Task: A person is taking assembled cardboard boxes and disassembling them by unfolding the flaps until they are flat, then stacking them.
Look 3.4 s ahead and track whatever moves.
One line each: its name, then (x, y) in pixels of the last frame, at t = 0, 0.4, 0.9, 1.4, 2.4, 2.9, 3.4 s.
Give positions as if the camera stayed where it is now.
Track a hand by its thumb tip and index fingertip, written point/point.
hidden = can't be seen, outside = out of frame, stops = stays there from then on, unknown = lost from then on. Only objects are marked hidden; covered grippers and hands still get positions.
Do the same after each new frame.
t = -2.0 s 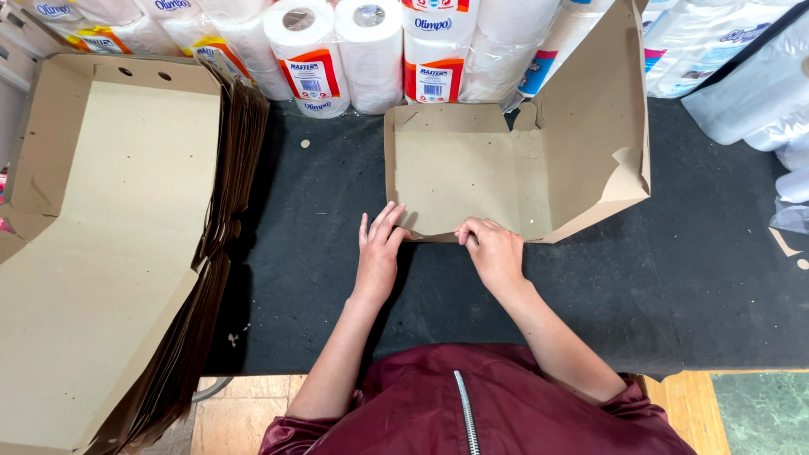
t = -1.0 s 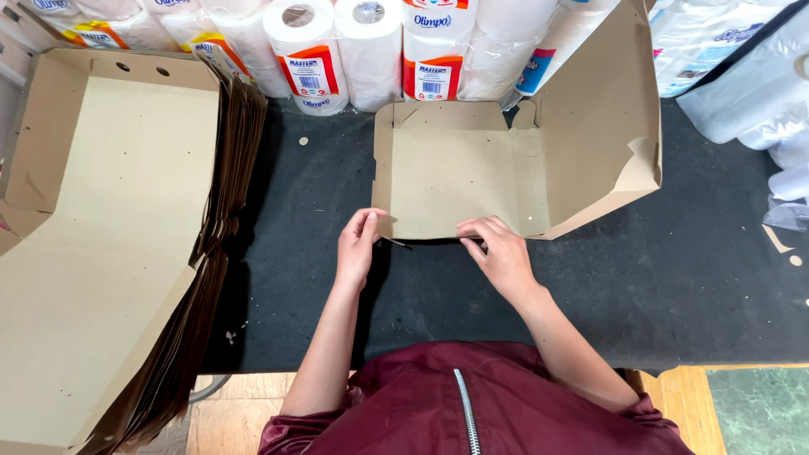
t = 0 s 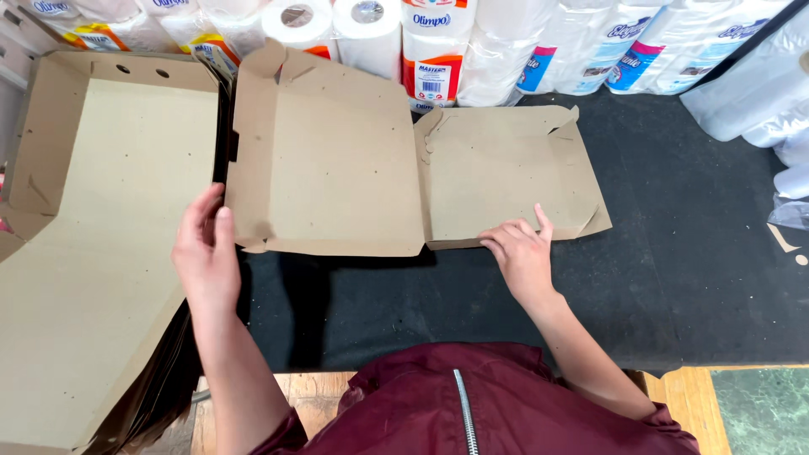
left hand: (232, 215)/(229, 187) (441, 258)/(446, 246) (433, 260)/(442, 254) (431, 241)/(436, 249) (410, 257)/(416, 259) (365, 238)/(361, 227) (282, 214)/(268, 206)
right hand: (483, 239)/(482, 238) (471, 241)/(474, 240) (476, 238)/(479, 237) (474, 239)/(475, 238) (499, 240)/(499, 235) (476, 283)/(473, 262) (586, 238)/(594, 216)

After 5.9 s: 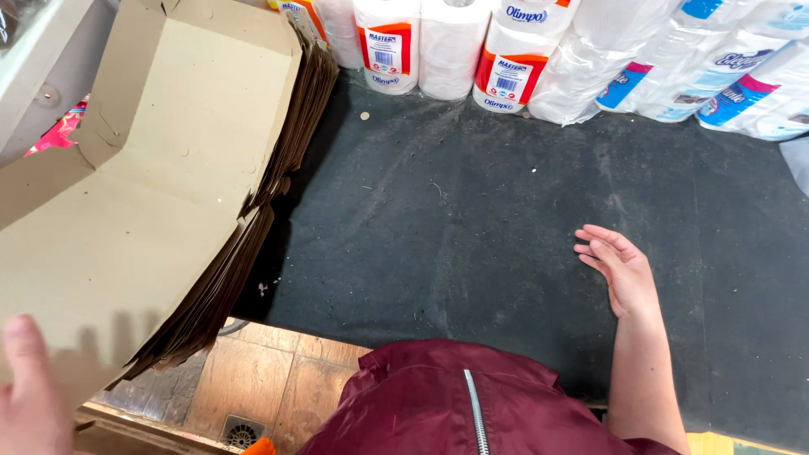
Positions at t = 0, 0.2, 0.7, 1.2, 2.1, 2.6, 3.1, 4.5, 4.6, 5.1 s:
right hand: (591, 241)/(585, 229) (590, 246)/(584, 233) (604, 258)/(599, 243) (613, 289)/(611, 270) outside/(665, 454) outside outside unknown

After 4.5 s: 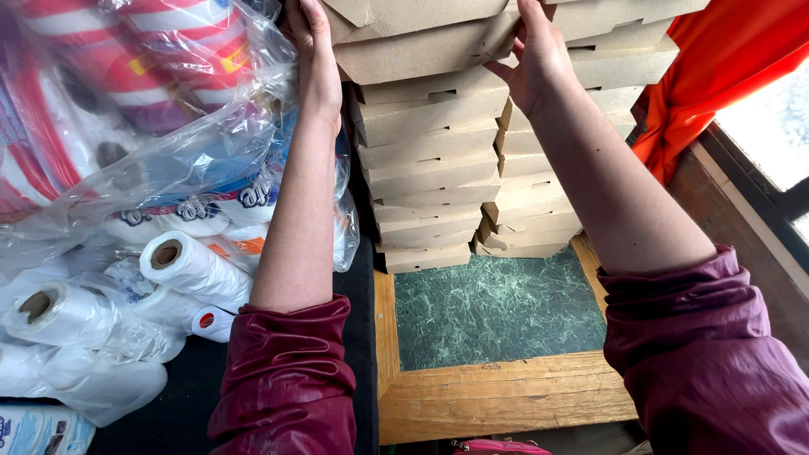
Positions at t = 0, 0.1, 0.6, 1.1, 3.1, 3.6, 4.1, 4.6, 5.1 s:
stack of closed cardboard boxes: (423, 32) (423, 29) (429, 59) (429, 60) (278, 414) outside outside (150, 428) (149, 397)
left hand: (306, 2)/outside (313, 5)/outside (305, 26)/(300, 2) (297, 27)/outside outside outside outside outside outside
right hand: outside/(507, 3) outside (565, 20)/(539, 16) (550, 22)/(538, 20) unknown

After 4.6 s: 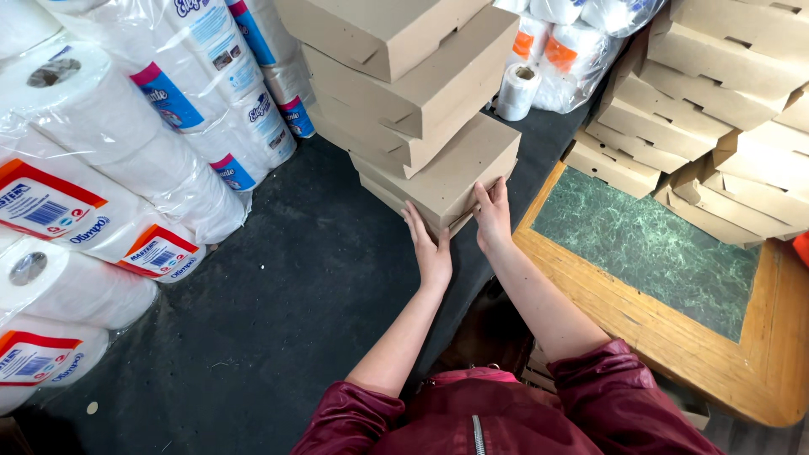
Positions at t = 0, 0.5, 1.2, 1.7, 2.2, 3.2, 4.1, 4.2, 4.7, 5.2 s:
stack of closed cardboard boxes: (411, 107) (408, 97) (390, 71) stops
stack of closed cardboard boxes: (733, 38) (733, 38) (733, 38) (733, 38) (769, 34) (777, 85) (572, 28) (533, 20) (431, 10) (436, 13)
left hand: (443, 227)/(405, 198) (449, 205)/(412, 179) (563, 147)/(565, 129) outside/(667, 4) (658, 18)/(641, 21) (646, 92)/(633, 71) (492, 31)/outside (461, 16)/outside outside (421, 28)/outside
right hand: (475, 176)/(503, 173) (492, 166)/(497, 153) (802, 98)/(804, 97) outside outside (800, 166)/outside outside outside (665, 84)/(647, 57) (561, 127)/(540, 113)

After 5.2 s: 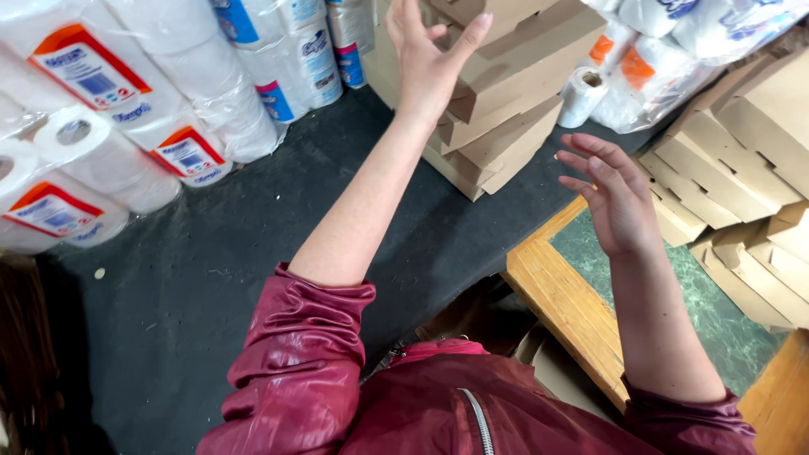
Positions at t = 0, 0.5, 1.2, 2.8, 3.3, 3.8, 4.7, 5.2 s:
stack of closed cardboard boxes: (487, 101) (481, 97) (464, 109) (398, 126) stops
stack of closed cardboard boxes: (499, 13) outside outside outside stops
brown cardboard clamshell box: hidden hidden hidden hidden hidden (323, 29) (131, 194) (169, 229)
left hand: (478, 26)/outside (365, 239)/(348, 215) (241, 335)/(254, 319) (209, 320)/(220, 306) (208, 324)/(219, 309) (192, 282)/(201, 262) (201, 231)/(123, 224) (120, 270)/(98, 251)
right hand: (591, 161)/(576, 141) (392, 178)/(386, 153) (420, 138)/(399, 109) unknown

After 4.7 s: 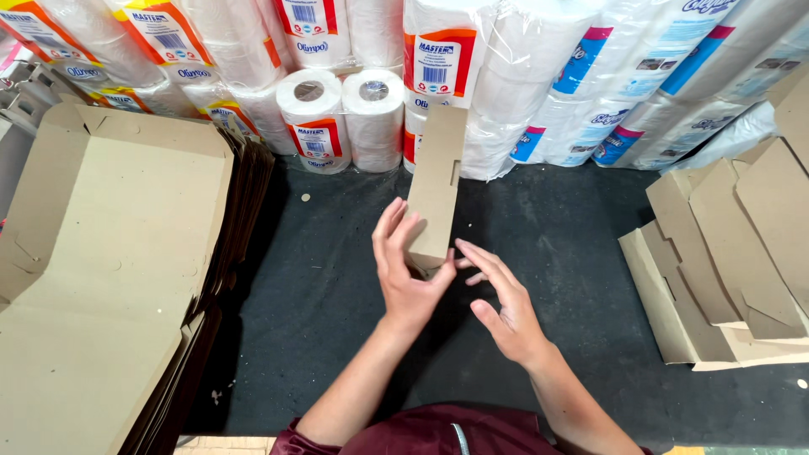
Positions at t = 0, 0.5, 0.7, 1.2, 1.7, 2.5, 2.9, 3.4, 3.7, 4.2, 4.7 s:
brown cardboard clamshell box: (434, 190) (436, 233) (435, 226) (437, 231) (434, 221) (445, 241) (444, 243) (437, 229) (429, 220) (433, 209) (431, 208)
left hand: (456, 250)/(416, 213) (386, 246)/(384, 221) (390, 212)/(397, 207) (448, 237)/(441, 205) (271, 293)/(305, 277) (391, 217)/(389, 208) (385, 222)/(391, 227) (380, 198)/(376, 220) (364, 221)/(332, 180) (454, 257)/(451, 244) (462, 258)/(450, 259)
right hand: (478, 303)/(465, 245) (499, 222)/(509, 168) (492, 214)/(497, 182) (507, 219)/(502, 200) (486, 225)/(508, 192) (495, 220)/(507, 209) (499, 225)/(495, 227) (476, 405)/(470, 360) (481, 349)/(499, 345) (489, 264)/(497, 266) (496, 266)/(503, 263)

